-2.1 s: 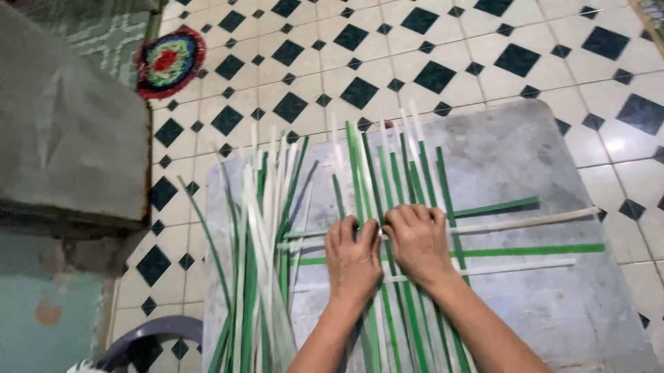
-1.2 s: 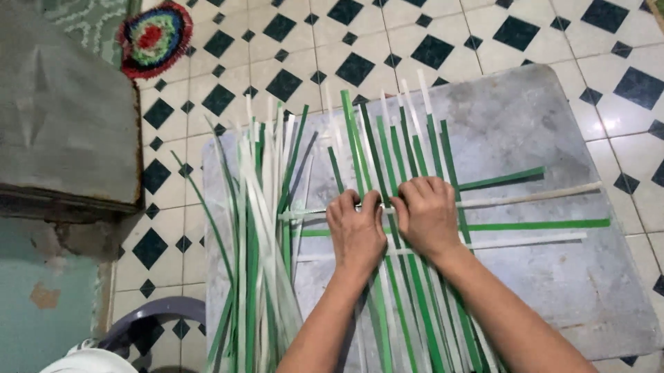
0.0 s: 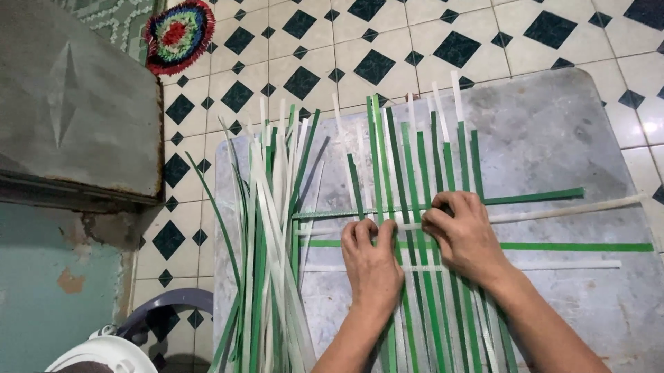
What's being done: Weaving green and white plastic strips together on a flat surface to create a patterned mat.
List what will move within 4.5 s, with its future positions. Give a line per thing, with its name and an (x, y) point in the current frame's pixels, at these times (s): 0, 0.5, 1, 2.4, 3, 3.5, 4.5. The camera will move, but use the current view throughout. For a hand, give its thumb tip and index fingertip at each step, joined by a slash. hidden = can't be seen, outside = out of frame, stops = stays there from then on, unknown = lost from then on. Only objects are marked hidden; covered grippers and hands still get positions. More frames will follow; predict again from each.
left hand: (382, 246)/(391, 225) (386, 239)/(391, 225) (381, 248)/(390, 224) (385, 229)/(352, 191) (380, 249)/(372, 208) (382, 249)/(369, 222) (376, 318)/(355, 223)
right hand: (429, 226)/(429, 221) (436, 226)/(436, 220) (436, 229)/(438, 218) (502, 195)/(497, 192) (499, 203)/(496, 207) (495, 211)/(494, 214) (428, 243)/(427, 206)

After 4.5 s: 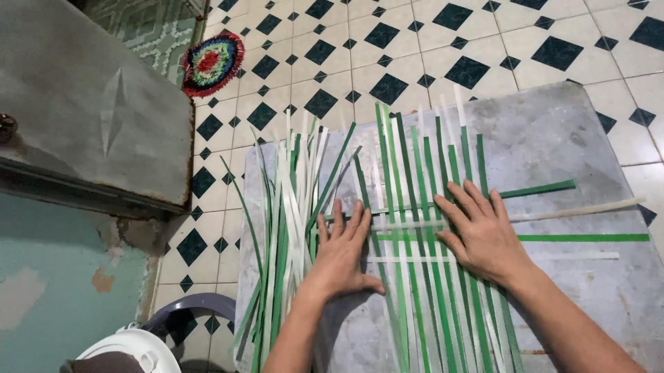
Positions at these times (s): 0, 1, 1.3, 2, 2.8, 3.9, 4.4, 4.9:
left hand: (386, 298)/(369, 213) (375, 293)/(357, 204) (380, 290)/(372, 196) (387, 285)/(381, 203) (391, 253)/(386, 213) (377, 258)/(371, 242) stops
right hand: (435, 232)/(434, 198) (435, 235)/(432, 200) (434, 233)/(432, 200) (434, 231)/(431, 198) (495, 219)/(486, 197) (507, 254)/(504, 229) (505, 249)/(505, 229) (506, 247)/(506, 230)

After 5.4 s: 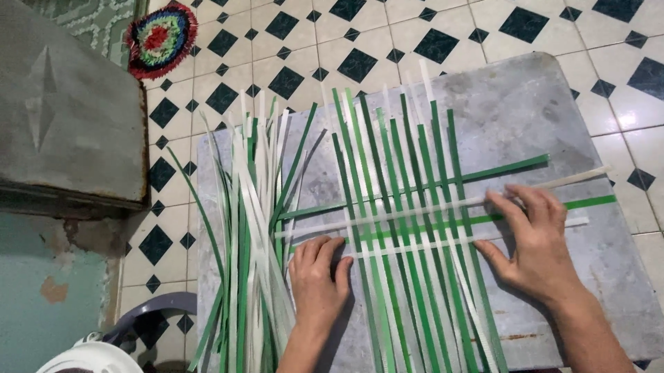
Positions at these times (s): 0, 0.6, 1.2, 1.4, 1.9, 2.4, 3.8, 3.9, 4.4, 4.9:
left hand: (348, 257)/(341, 240) outside/(483, 292) outside/(487, 300) outside/(486, 302) (354, 243)/(344, 216) (355, 245)/(346, 219) (396, 288)/(362, 222) (399, 291)/(362, 222) (427, 315)/(387, 233) (478, 372)/(473, 296)
right hand: (478, 246)/(491, 195) (476, 241)/(481, 189) (455, 262)/(487, 185) (454, 262)/(485, 186) (452, 263)/(470, 191) (453, 264)/(470, 194) (467, 245)/(471, 196) (457, 262)/(473, 195) (453, 275)/(472, 195) (454, 270)/(473, 196)

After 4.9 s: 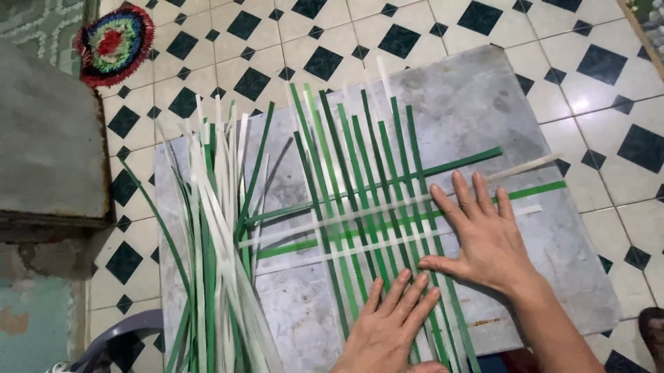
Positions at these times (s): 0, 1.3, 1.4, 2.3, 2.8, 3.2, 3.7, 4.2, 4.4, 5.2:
woven mat of green and white strips: (379, 228) (374, 225) (376, 226) (382, 224) (382, 226) (382, 223) (375, 230) (371, 238) (372, 233) (371, 245)
left hand: (446, 362)/(440, 286) (378, 236)/(366, 210) (378, 236)/(366, 211) (333, 221)/(310, 194) (331, 218)/(316, 203) (334, 218)/(319, 191) (383, 259)/(344, 204) (377, 273)/(330, 221) (347, 242)/(311, 211) outside/(374, 312)
right hand: (422, 262)/(434, 188) (421, 266)/(432, 193) (421, 266)/(433, 194) (455, 168)/(456, 171) (457, 179)/(460, 183) (453, 180)/(455, 179) (401, 222)/(408, 178) (403, 224)/(397, 185) (403, 223)/(396, 184) (437, 347)/(436, 276)

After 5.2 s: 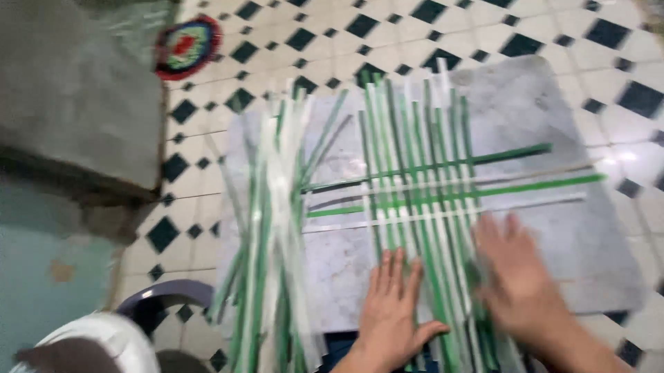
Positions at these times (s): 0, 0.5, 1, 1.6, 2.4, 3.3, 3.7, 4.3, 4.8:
left hand: (449, 328)/(417, 261) (461, 354)/(451, 283) (459, 353)/(448, 284) (460, 355)/(445, 283) (453, 338)/(441, 281) (445, 343)/(437, 277) (444, 295)/(406, 228) (449, 298)/(410, 234) (442, 302)/(409, 237)
right hand: (476, 292)/(479, 231) (436, 366)/(447, 299) outside/(445, 303) (436, 371)/(445, 301) (434, 367)/(442, 300) (421, 358)/(434, 293) (413, 365)/(434, 296) (437, 372)/(440, 303) (396, 215)/(401, 161)

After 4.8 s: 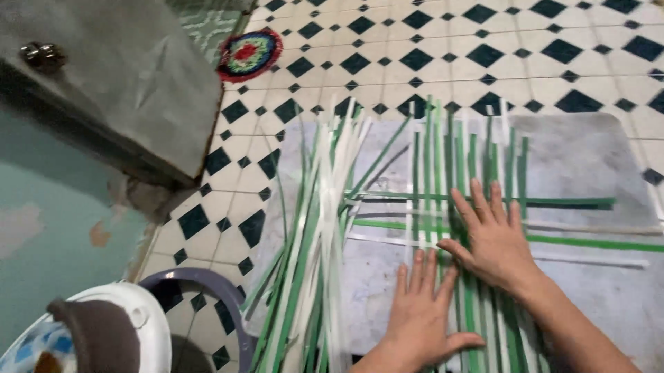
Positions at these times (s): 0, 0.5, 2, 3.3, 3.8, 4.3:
translucent white plastic strip: hidden hidden hidden (337, 252) (333, 254) (501, 177)
left hand: (485, 339)/(454, 267) (479, 331)/(454, 258) (323, 208)/(319, 215) (329, 235)/(315, 228) (326, 237)/(315, 230) (326, 239)/(308, 230)
right hand: (441, 242)/(455, 190) (434, 237)/(450, 192) (433, 229)/(450, 207) (340, 255)/(347, 259) (335, 254)/(340, 260) (514, 180)/(487, 177)

